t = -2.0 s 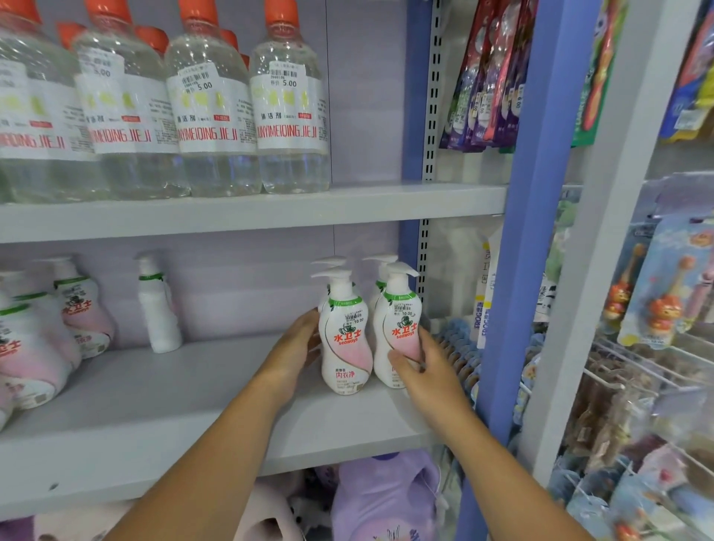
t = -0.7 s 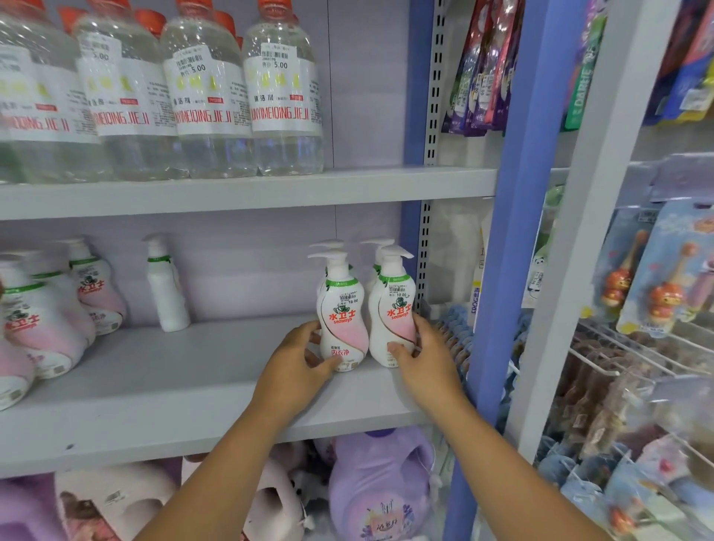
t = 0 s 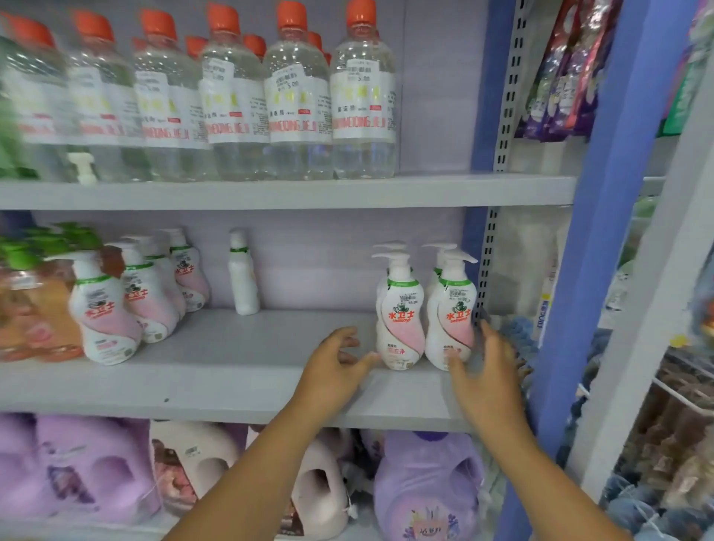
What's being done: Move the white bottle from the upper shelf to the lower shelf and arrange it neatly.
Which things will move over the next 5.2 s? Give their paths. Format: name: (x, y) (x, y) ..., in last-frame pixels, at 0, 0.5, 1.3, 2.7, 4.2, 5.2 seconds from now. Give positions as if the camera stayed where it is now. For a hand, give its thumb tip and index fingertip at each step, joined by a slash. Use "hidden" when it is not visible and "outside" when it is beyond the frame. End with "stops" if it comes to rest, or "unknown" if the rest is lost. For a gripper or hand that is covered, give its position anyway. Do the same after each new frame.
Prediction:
white pump bottle with pink label: (243, 280) (243, 280) (253, 304) (348, 322) stops
white pump bottle with pink label: (104, 319) (36, 318) (117, 301) (318, 298) (333, 290) (333, 290)
left hand: (377, 353)/(361, 328) (107, 328)/(77, 320) (192, 331)/(180, 308) (327, 318)/(328, 301) (333, 315)/(329, 304) (345, 341)/(336, 316)
right hand: (448, 356)/(474, 324) (251, 317)/(272, 299) (240, 310)/(245, 306) (320, 344)/(362, 335) (442, 342)/(457, 321) (439, 347)/(451, 326)

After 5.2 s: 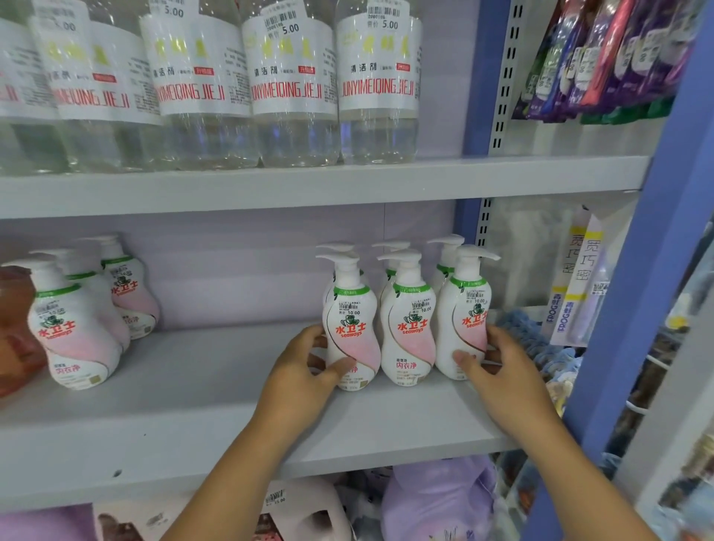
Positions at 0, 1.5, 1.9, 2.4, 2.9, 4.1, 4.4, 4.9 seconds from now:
white pump bottle with pink label: (74, 336) (100, 347) (227, 331) (274, 320) (290, 316) (297, 297) stops
white pump bottle with pink label: (107, 312) (161, 328) (262, 349) (288, 344) (298, 338) (295, 341) stops
white pump bottle with pink label: (132, 296) (132, 296) (132, 296) (132, 296) (132, 296) (222, 348) (231, 349) (231, 356)
left hand: (349, 359)/(334, 329) (81, 368)/(54, 326) (209, 344)/(194, 299) (258, 339)/(258, 306) (269, 338)/(278, 308) (223, 370)/(215, 338) (235, 371)/(227, 338) (212, 310)/(232, 319)
right hand: (455, 354)/(465, 329) (128, 352)/(155, 327) (238, 372)/(255, 340) (254, 368)/(311, 336) (272, 366)/(317, 337) (270, 364)/(317, 330) (271, 362)/(317, 326) (318, 356)/(343, 333)

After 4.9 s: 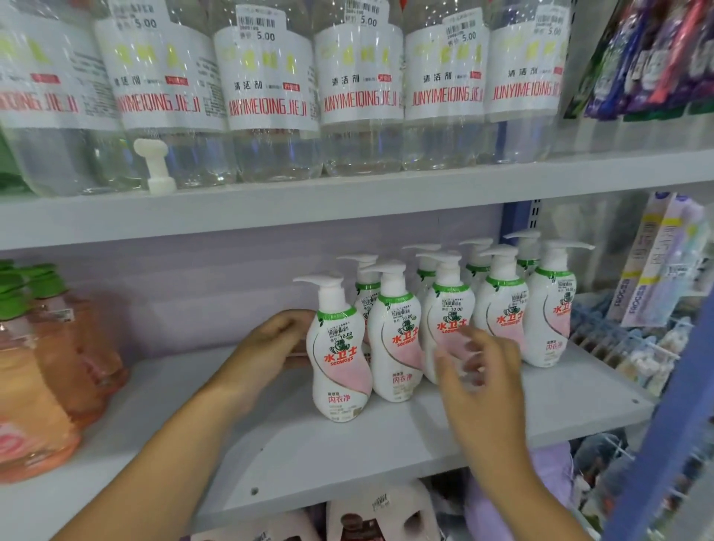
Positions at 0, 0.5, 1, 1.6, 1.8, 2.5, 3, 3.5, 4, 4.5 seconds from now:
white pump bottle with pink label: (339, 363) (339, 363) (339, 363) (339, 363) (339, 363) (343, 350) (344, 352) (344, 352) (331, 353) (329, 350)
left hand: (308, 318)/(326, 325) (344, 350)/(342, 357) (345, 346)/(338, 354) (349, 329)/(348, 337) (284, 303)/(302, 310) (407, 380)/(335, 345) (427, 364)/(369, 336) (418, 361)/(365, 346) (350, 376)/(313, 346) (350, 376)/(316, 351)
right hand: (438, 353)/(457, 329) (478, 269)/(488, 250) (445, 258)/(439, 251) (454, 262)/(447, 233) (556, 291)/(566, 272) (534, 336)/(539, 311) (535, 340)/(542, 313) stops

